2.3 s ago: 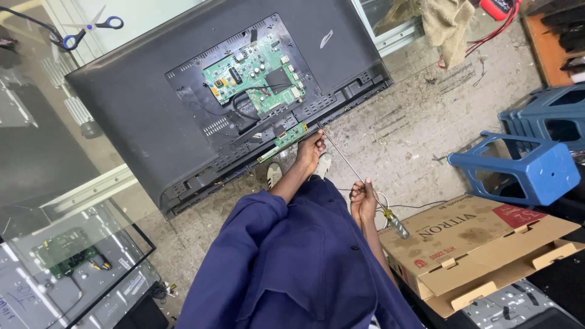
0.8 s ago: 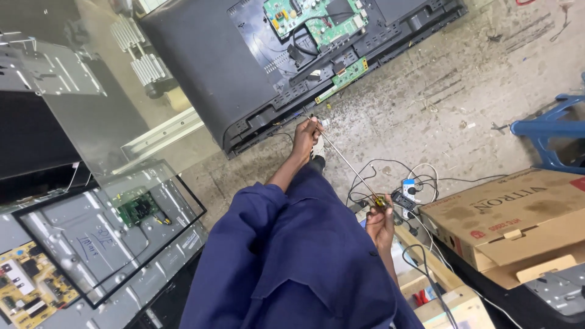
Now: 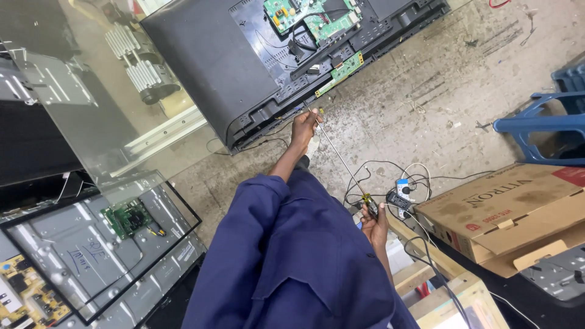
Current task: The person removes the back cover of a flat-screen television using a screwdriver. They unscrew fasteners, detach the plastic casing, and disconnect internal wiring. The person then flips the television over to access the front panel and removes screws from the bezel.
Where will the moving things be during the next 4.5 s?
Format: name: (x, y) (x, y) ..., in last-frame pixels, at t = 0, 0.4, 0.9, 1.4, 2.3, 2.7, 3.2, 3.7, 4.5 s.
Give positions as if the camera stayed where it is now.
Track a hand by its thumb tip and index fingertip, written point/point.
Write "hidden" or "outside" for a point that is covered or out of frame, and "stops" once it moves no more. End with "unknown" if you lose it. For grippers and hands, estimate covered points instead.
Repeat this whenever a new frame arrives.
long screwdriver with yellow-black handle: (350, 174) (351, 174) (352, 166) (354, 166) (354, 167) (359, 170) (360, 168) (362, 185) (319, 214)
left hand: (315, 109)/(323, 120) (315, 110)/(323, 119) (317, 113)/(324, 121) (320, 115)/(327, 123) (324, 122)/(330, 128) (323, 122)/(331, 125) (311, 111)/(316, 107) (307, 120)/(313, 122) (266, 157)/(277, 164)
right hand: (382, 205)/(373, 205) (371, 210)/(380, 203) (392, 207)/(384, 201) (395, 208)/(392, 197) (382, 198)/(376, 198) (363, 161)/(351, 170) (364, 162)/(350, 166) (362, 184)/(358, 180) (313, 227)/(314, 213)

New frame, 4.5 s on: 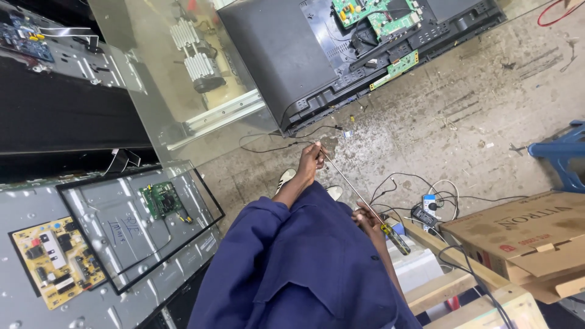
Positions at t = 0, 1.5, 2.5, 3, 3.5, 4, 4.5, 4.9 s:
long screwdriver with yellow-black handle: (366, 203) (323, 193) (321, 190) (326, 192) (326, 194) (327, 193) (326, 192) (326, 199)
left hand: (319, 143)/(328, 151) (280, 132)/(288, 135) (279, 131)/(286, 140) (281, 134)/(291, 140) (280, 133)/(286, 142) (278, 130)/(282, 140) (277, 129)/(282, 138) (288, 142)/(294, 139)
right hand: (358, 215)/(359, 202) (351, 236)/(356, 233) (358, 236)/(357, 231) (343, 201)/(333, 194) (332, 193)/(326, 191) (334, 189)/(321, 193) (333, 187)/(319, 189) (320, 193)/(323, 188)

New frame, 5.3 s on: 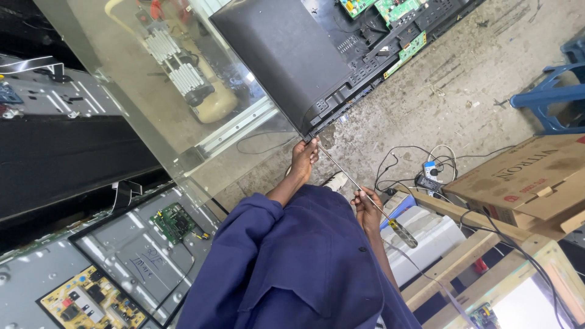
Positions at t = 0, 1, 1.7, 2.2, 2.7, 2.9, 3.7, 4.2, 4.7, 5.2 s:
long screwdriver with yellow-black handle: (367, 196) (374, 192) (268, 120) (221, 114) (214, 118) stops
long black plastic trim strip: (405, 65) (405, 65) (405, 65) (405, 65) (405, 65) (405, 65) (415, 61) (416, 65) (414, 71) (412, 108)
left hand: (316, 141)/(319, 139) (314, 166)/(328, 160) (270, 222)/(271, 207) unknown
right hand: (361, 192)/(361, 187) (369, 190)/(368, 184) (267, 117)/(285, 140) (227, 112)/(227, 106) (285, 122)/(279, 111) (418, 78)/(412, 73) (452, 29)/(450, 34) (452, 34)/(451, 38) (448, 47)/(447, 51) (410, 107)/(414, 109)

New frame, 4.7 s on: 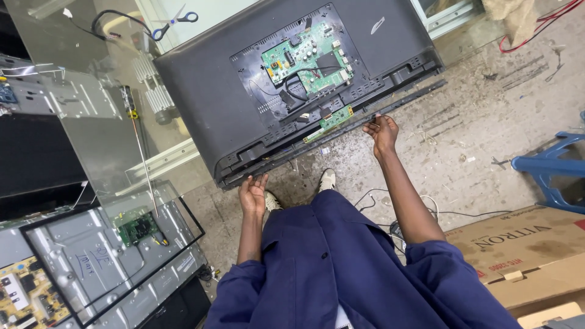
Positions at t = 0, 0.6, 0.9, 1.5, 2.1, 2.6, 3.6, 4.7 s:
long black plastic trim strip: (336, 133) (362, 160) hidden hidden hidden hidden hidden hidden
small white scrap of tape: (378, 25) (378, 25) (378, 25) (378, 25) (378, 25) (369, 29) (365, 8) (127, 157)
left hand: (252, 179)/(249, 175) (268, 215)/(264, 209) (266, 221)/(266, 216) unknown
right hand: (377, 115)/(377, 118) (363, 159)/(366, 161) (363, 144)/(360, 139) (392, 108)/(394, 104) (443, 64)/(449, 63) (373, 28)/(372, 21) (361, 19)/(360, 10) (180, 181)/(179, 174)

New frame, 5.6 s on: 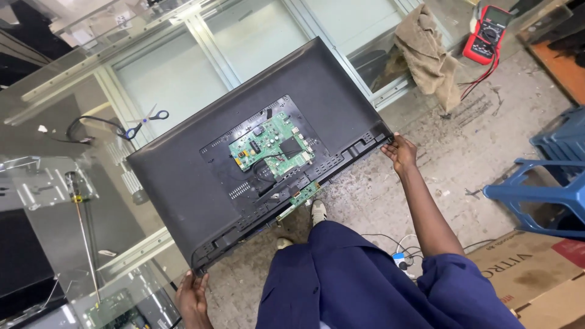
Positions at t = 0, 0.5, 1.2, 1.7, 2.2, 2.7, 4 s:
flat-screen television: (261, 155) (265, 161) (261, 154) (245, 145) (233, 118) (242, 104) (242, 86)
left hand: (189, 270)/(189, 272) (190, 273)/(188, 274) (152, 285)/(148, 275) (108, 277)/(93, 271) (57, 257)/(43, 249) (69, 257)/(58, 252) (23, 251)/(18, 252)
right hand: (394, 131)/(395, 136) (392, 136)/(392, 137) (409, 111)/(404, 105) (420, 63)/(411, 63) (416, 16)/(406, 8) (425, 10)/(418, 6) outside

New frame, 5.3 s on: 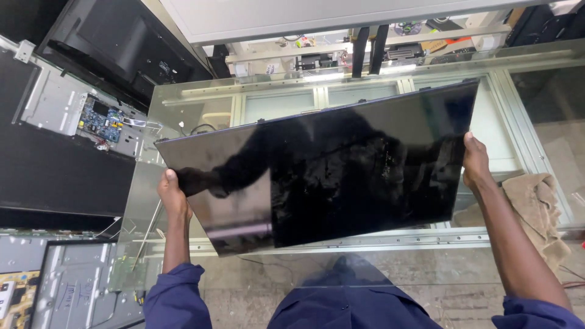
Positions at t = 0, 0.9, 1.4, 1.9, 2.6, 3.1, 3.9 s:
flat-screen television: (329, 174) (348, 236) (364, 241) (361, 239) (320, 244) (318, 233) (341, 231)
left hand: (170, 169)/(179, 171) (252, 153)/(252, 153) (299, 125)/(299, 125) (287, 305)/(299, 297) outside outside outside
right hand: (466, 131)/(453, 129) (492, 254)/(480, 259) (502, 317)/(487, 325) outside outside outside (409, 287)/(402, 283)

